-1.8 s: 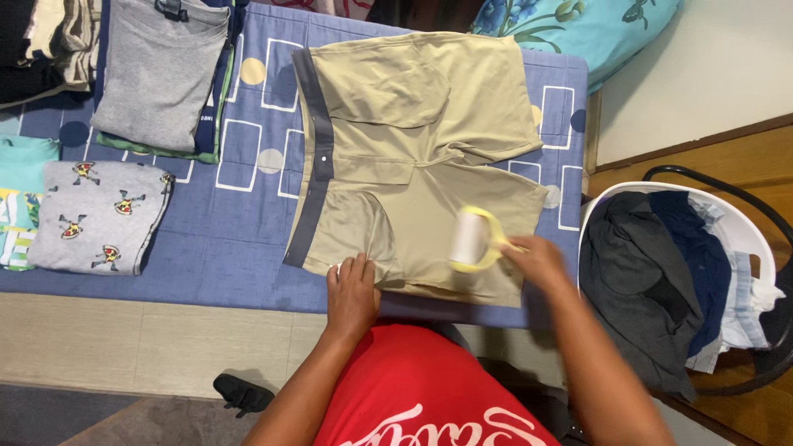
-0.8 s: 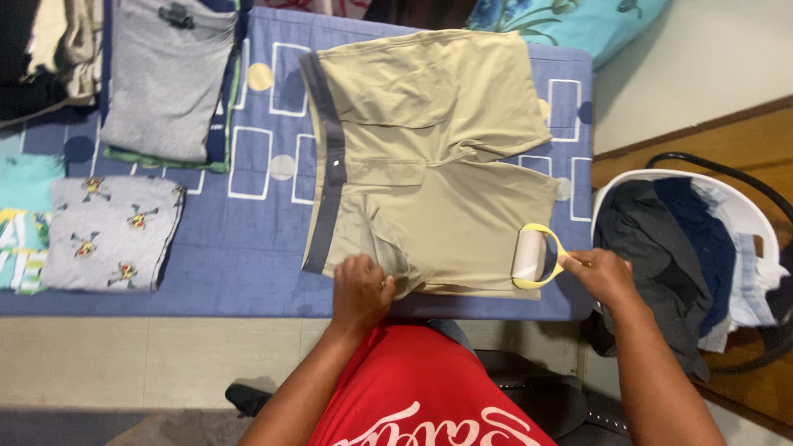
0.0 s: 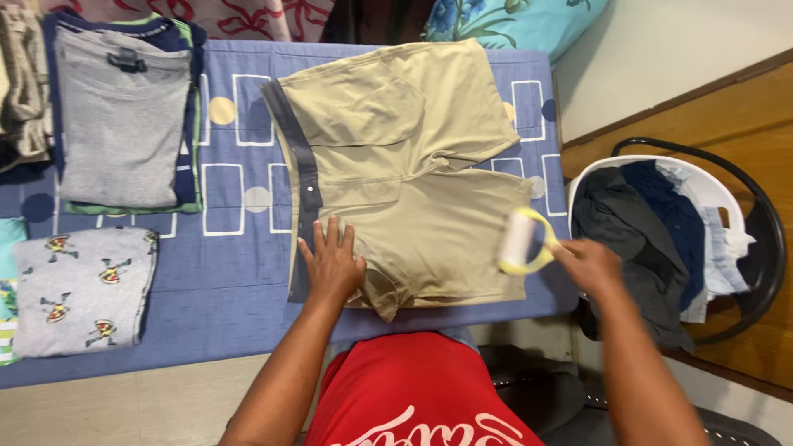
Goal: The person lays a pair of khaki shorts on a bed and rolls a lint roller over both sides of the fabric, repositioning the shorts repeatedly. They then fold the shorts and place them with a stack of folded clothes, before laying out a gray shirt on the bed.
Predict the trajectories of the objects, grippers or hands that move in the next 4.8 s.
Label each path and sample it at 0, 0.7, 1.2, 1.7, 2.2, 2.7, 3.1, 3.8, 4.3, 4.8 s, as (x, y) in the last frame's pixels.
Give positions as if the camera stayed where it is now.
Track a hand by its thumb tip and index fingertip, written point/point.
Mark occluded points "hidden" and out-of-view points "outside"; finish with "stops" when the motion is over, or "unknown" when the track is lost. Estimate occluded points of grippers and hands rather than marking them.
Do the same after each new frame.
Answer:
yellow lint roller: (529, 243) (532, 221) (487, 212) (551, 193) (447, 131) (495, 129) (437, 138) (384, 125) (472, 89) (474, 81)
left hand: (362, 259)/(349, 223) (366, 259)/(351, 218) (367, 257)/(351, 218) (448, 190)/(451, 184) (436, 202)/(436, 186) (347, 184)/(324, 161) (348, 180)/(323, 156) (308, 95)/(304, 101) (306, 104)/(302, 106) (309, 113)/(304, 113)
right hand: (549, 251)/(554, 246) (554, 223)/(557, 219) (515, 215)/(513, 210) (583, 200)/(581, 195) (472, 121)/(474, 117) (515, 120)/(517, 117) (462, 126)/(462, 129) (402, 110)/(404, 105) (489, 78)/(493, 76) (492, 70)/(494, 74)

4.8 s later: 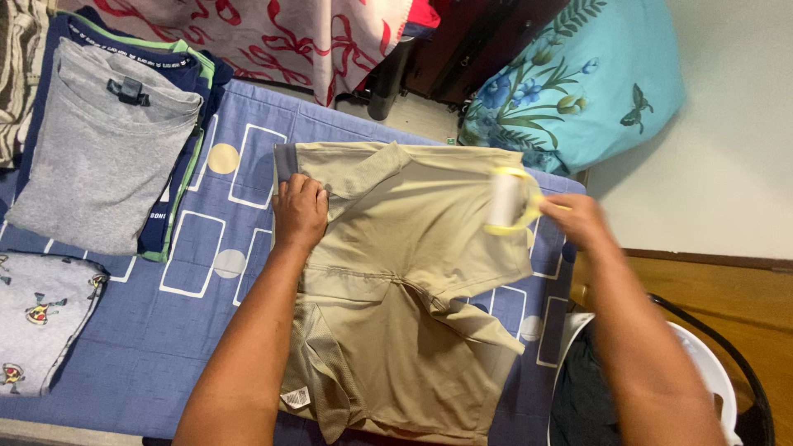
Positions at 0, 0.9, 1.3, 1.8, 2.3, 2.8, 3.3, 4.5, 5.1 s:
khaki shorts: (399, 285) (399, 285) (399, 285) (399, 285) (400, 265) (414, 227) (402, 217) (387, 380) (385, 381)
yellow lint roller: (514, 202) (555, 369) (573, 430) (579, 444) stops
left hand: (325, 194)/(319, 191) (504, 408)/(519, 381) (488, 436)/(500, 408) (268, 442)/(282, 405) (238, 385)/(239, 373) (289, 194)/(275, 180) (311, 215)/(281, 203) (261, 376)/(255, 352) (257, 378)/(256, 352)
right hand: (536, 203)/(538, 204) (568, 423)/(574, 412) outside outside/(491, 441) (535, 395)/(531, 393) (560, 218)/(559, 222) (496, 223)/(514, 214) (506, 400)/(513, 403) (493, 388)/(505, 376)

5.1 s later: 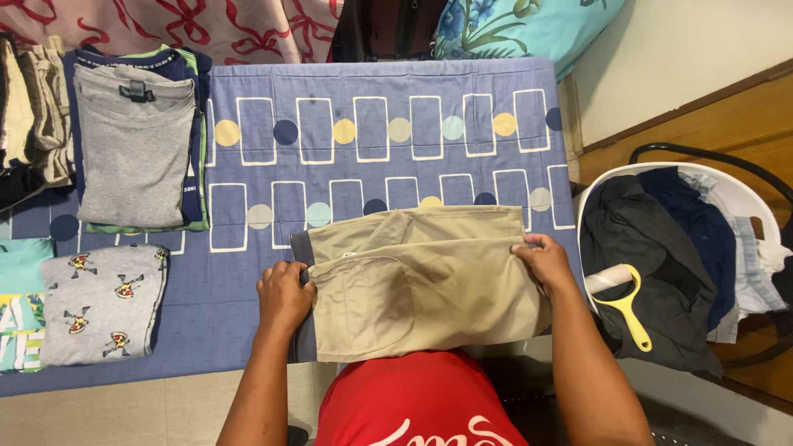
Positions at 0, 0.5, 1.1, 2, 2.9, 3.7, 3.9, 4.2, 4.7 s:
khaki shorts: (424, 282) (420, 282) (426, 261) (416, 177) (420, 163) (422, 199) (416, 195) (411, 190) (436, 176)
left hand: (312, 285)/(305, 267) (309, 284)/(304, 276) (304, 238)/(302, 231) (320, 261)/(300, 239) (306, 190)/(304, 190) (384, 196)/(374, 185) (481, 179)/(470, 169) (514, 153)/(510, 152) (477, 121)/(475, 97)
right hand: (513, 249)/(522, 239) (513, 249)/(518, 240) (547, 202)/(552, 196) (520, 257)/(526, 255) (561, 197)/(558, 202) (536, 244)/(553, 230) (524, 238)/(533, 231) (528, 230)/(532, 230) (557, 203)/(567, 196)

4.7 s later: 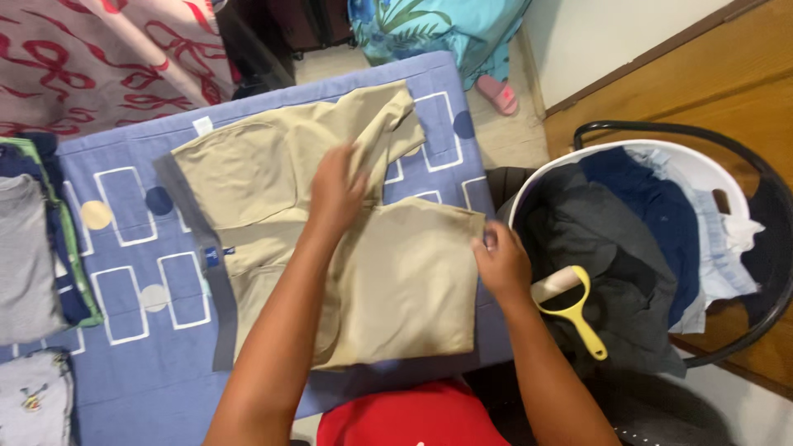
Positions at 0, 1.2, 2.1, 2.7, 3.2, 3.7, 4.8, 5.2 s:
yellow lint roller: (566, 300) (566, 300) (520, 286) (459, 317) (416, 314) (340, 315) (321, 278) (459, 258)
left hand: (361, 173)/(353, 147) (236, 349)/(212, 331) (430, 344)/(411, 311) (325, 356)/(302, 334) (299, 351)/(288, 329) (293, 342)/(287, 329) (307, 316)/(290, 285) (305, 317)/(286, 285)
right hand: (476, 242)/(489, 230) (502, 337)/(512, 340) (545, 310)/(547, 290) (487, 319)/(489, 303) (451, 317)/(454, 309) (372, 312)/(379, 303) (357, 267)/(363, 257) (496, 255)/(502, 244)

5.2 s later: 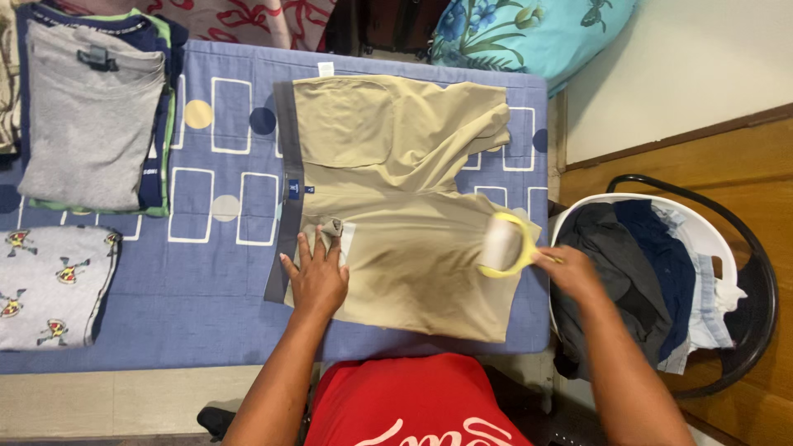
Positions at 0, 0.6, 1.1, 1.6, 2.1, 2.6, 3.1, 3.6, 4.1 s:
khaki shorts: (399, 203) (399, 203) (397, 205) (392, 202) (392, 208) (387, 216) (389, 211) (393, 201) (393, 199)
yellow lint roller: (509, 245) (477, 232) (438, 271) (428, 274) stops
left hand: (346, 268)/(336, 234) (347, 269)/(338, 238) (295, 264)/(265, 247) (300, 269)/(280, 257) (283, 278)/(268, 276) (291, 139)/(264, 111) (291, 115)/(275, 97) (274, 102)/(259, 97) (311, 196)/(277, 180)
right hand: (531, 256)/(534, 249) (498, 240)/(496, 234) (467, 284)/(462, 271) (509, 237)/(514, 226) (512, 248)/(516, 246) (487, 142)/(499, 132) (470, 132)/(480, 124) (525, 174)/(533, 173) (466, 296)/(464, 279)

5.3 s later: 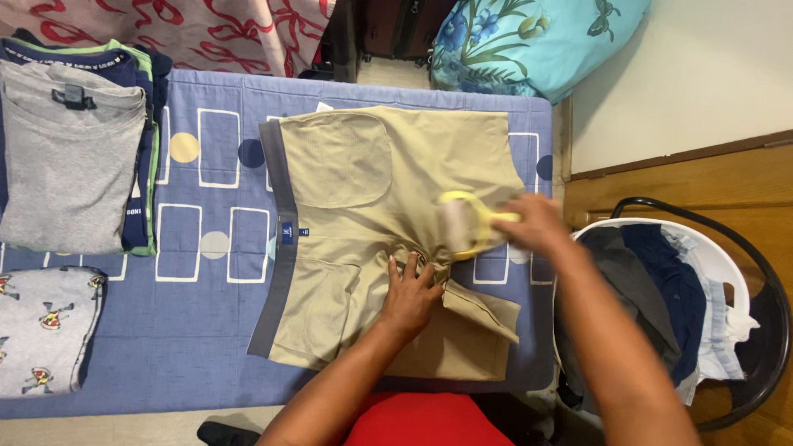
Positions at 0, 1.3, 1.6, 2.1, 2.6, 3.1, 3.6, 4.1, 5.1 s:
yellow lint roller: (467, 224) (479, 197) (353, 196) (474, 171) (475, 152) (383, 136) (498, 201) (507, 283) (623, 392)
left hand: (427, 300)/(437, 292) (312, 192)/(308, 198) (326, 191)/(312, 194) (331, 204)/(322, 175) (331, 206)/(322, 177) (330, 205)/(322, 177) (332, 206)/(321, 178) (450, 328)/(458, 293) (384, 361)/(390, 327)
right hand: (492, 226)/(501, 211) (508, 203)/(516, 202) (389, 194)/(399, 186) (500, 176)/(505, 180) (503, 158)/(511, 160) (414, 142)/(427, 139) (526, 221)/(533, 220) (513, 301)/(518, 304) (502, 388)/(500, 363)

